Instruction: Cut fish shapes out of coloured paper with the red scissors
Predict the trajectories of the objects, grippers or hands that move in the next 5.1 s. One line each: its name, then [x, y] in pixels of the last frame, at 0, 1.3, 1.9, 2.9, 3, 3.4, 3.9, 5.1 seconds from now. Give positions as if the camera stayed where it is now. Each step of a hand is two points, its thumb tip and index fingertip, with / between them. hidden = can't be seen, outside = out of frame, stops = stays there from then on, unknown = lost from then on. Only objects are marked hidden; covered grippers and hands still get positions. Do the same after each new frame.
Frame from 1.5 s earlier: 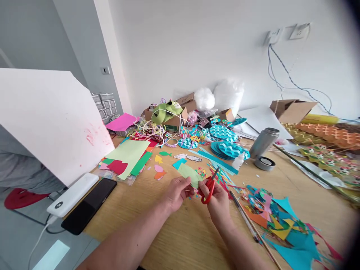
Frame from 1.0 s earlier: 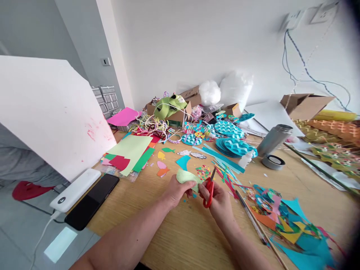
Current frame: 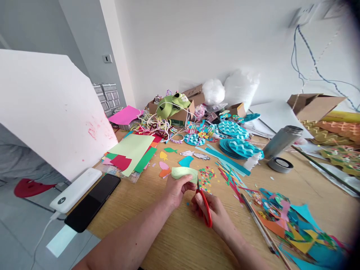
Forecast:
left hand: [194, 176]/[192, 175] [197, 178]/[194, 180] [197, 180]/[195, 184] stops

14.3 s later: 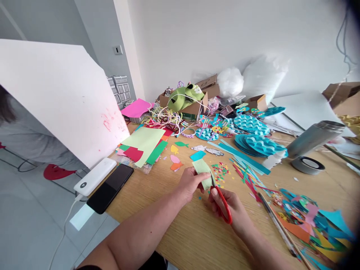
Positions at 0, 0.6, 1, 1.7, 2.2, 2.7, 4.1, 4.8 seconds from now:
left hand: [212, 174]/[209, 177] [211, 169]/[211, 176] [211, 169]/[212, 175] [212, 170]/[210, 176] [211, 169]/[211, 175] [203, 160]/[202, 172] [210, 174]/[205, 175] [210, 174]/[207, 175]

